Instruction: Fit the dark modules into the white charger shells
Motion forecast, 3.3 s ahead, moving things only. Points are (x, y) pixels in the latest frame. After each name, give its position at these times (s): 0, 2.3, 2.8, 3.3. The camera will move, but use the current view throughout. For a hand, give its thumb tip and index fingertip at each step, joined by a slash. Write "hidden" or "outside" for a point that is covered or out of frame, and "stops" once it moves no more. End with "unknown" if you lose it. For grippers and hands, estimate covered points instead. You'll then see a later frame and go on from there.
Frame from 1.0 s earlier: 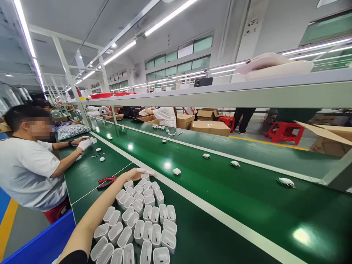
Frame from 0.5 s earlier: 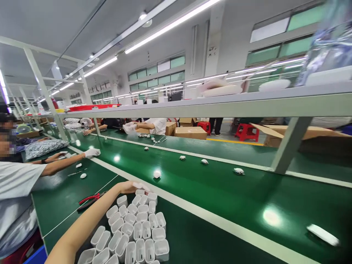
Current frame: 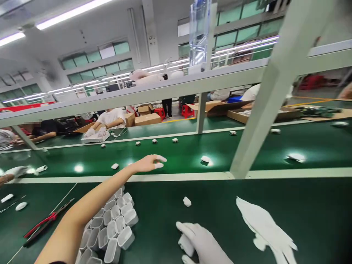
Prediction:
left hand: (162, 165)/(165, 162) outside unknown

